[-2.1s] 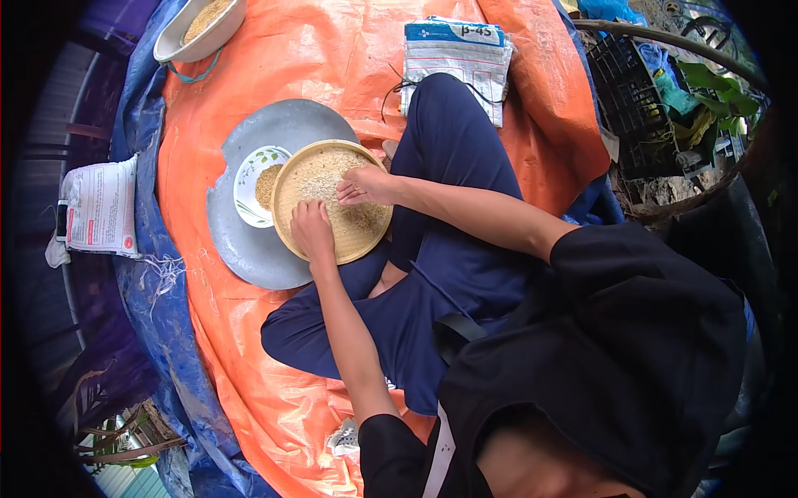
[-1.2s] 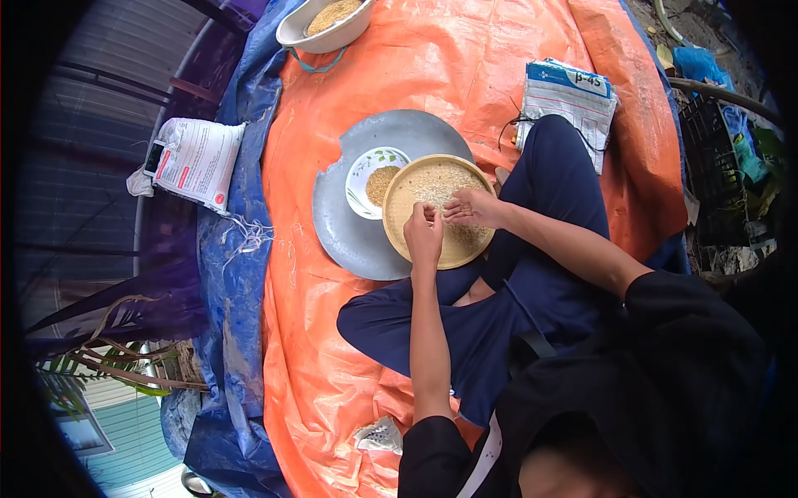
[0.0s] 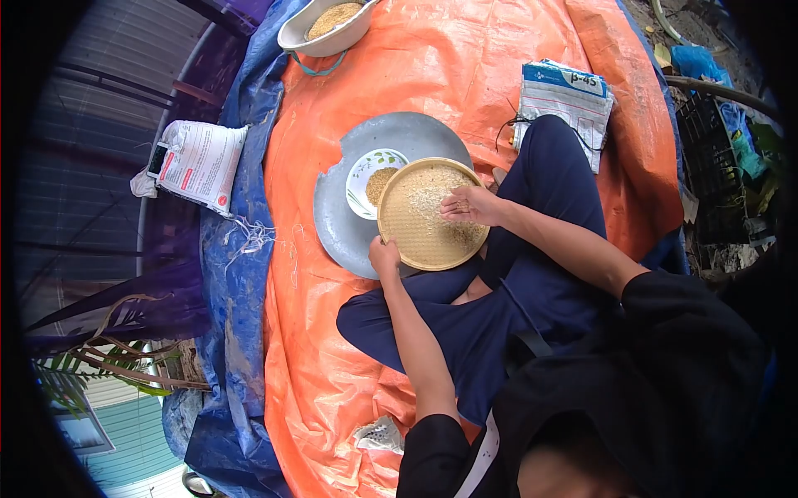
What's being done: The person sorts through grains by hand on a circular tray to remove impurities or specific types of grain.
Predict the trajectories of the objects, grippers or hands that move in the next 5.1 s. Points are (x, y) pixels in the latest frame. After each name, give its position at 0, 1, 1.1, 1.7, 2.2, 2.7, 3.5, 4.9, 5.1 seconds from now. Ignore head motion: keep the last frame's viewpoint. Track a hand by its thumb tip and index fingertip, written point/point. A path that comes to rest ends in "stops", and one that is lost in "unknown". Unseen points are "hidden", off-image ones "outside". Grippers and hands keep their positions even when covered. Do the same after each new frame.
left hand: (392, 239)/(386, 237) (395, 248)/(384, 249) (386, 232)/(373, 229) (415, 212)/(410, 211) (400, 205)/(397, 206) (406, 196)/(403, 191) (404, 196)/(401, 192) (408, 194)/(409, 187) (408, 195)/(409, 190)

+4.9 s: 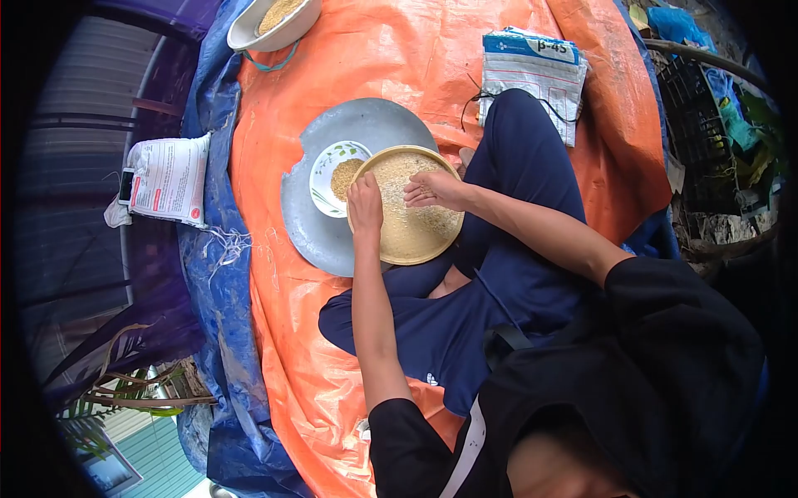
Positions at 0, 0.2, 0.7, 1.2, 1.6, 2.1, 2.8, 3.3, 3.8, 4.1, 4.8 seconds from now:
left hand: (370, 188)/(370, 182) (371, 190)/(371, 185) (364, 191)/(360, 188) (371, 190)/(368, 190) (368, 199)/(364, 199) (366, 198)/(359, 195) (374, 192)/(373, 185) (375, 184)/(377, 179) (375, 192)/(370, 178) (376, 204)/(373, 199) (373, 189)/(375, 190)

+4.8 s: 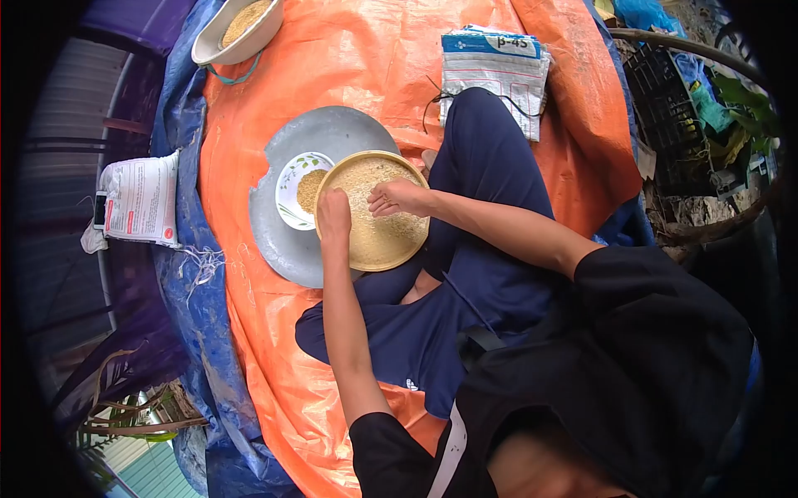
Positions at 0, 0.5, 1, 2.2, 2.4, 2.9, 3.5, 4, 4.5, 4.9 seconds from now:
round woven bamboo tray: (373, 210) (373, 210) (373, 210) (373, 210) (373, 210) (373, 210) (373, 210) (372, 209) (347, 234) (322, 258)
left hand: (338, 199)/(340, 199) (346, 198)/(347, 200) (346, 198)/(347, 201) (349, 217)/(344, 212) (353, 213)/(349, 212) (350, 217)/(346, 217) (341, 217)/(336, 216) (327, 232)/(314, 229) (300, 266)/(293, 260) (291, 308)/(283, 303)
right hand: (373, 190)/(371, 202) (374, 190)/(370, 201) (374, 189)/(370, 200) (377, 201)/(372, 213) (378, 198)/(373, 210) (378, 193)/(373, 208) (375, 189)/(366, 211) (374, 195)/(365, 217) (387, 148)/(361, 169) (311, 165)/(312, 174)

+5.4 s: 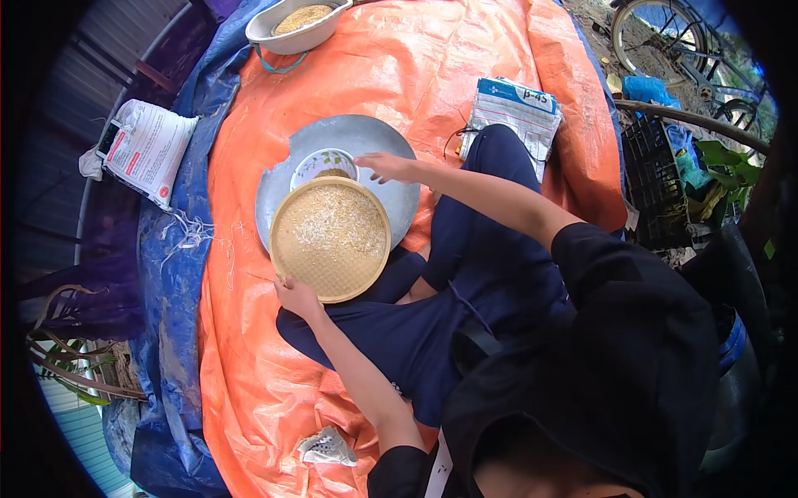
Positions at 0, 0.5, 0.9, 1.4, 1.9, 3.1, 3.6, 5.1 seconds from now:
round woven bamboo tray: (329, 239) (377, 191) (381, 184) (375, 197) (381, 218) (380, 218) (383, 215) (386, 211)
left hand: (288, 276)/(282, 272) (338, 236)/(335, 235) (311, 245)/(313, 246) (311, 243)/(312, 242) (331, 247)/(326, 244) (353, 206)/(349, 199) (348, 201)/(345, 203) (356, 207)/(352, 207)
right hand: (355, 160)/(354, 161) (416, 145)/(415, 148) (420, 138)/(417, 141) (410, 146)/(405, 143) (403, 167)/(399, 166) (414, 181)/(405, 165) (409, 174)/(406, 158) (391, 200)/(383, 217)

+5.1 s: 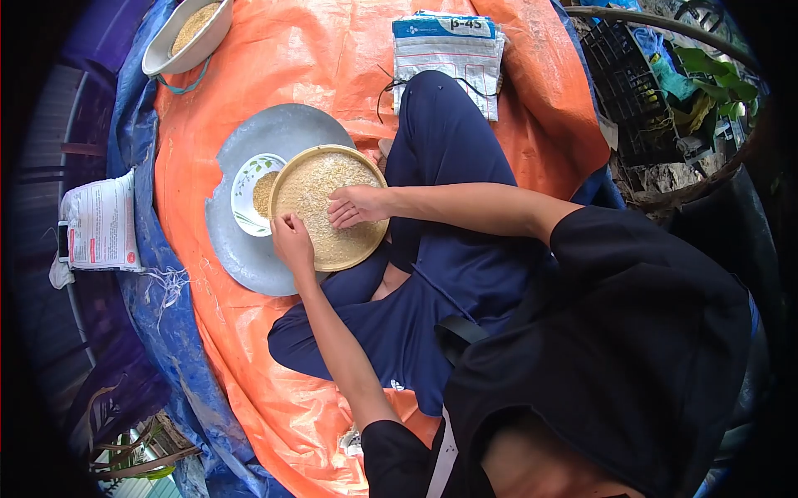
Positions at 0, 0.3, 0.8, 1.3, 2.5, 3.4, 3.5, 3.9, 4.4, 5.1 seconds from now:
left hand: (297, 216)/(293, 216) (299, 213)/(296, 213) (299, 211)/(295, 212) (309, 211)/(309, 209) (304, 210)/(299, 208) (303, 211)/(298, 209) (302, 212)/(296, 211) (304, 210)/(300, 209) stops

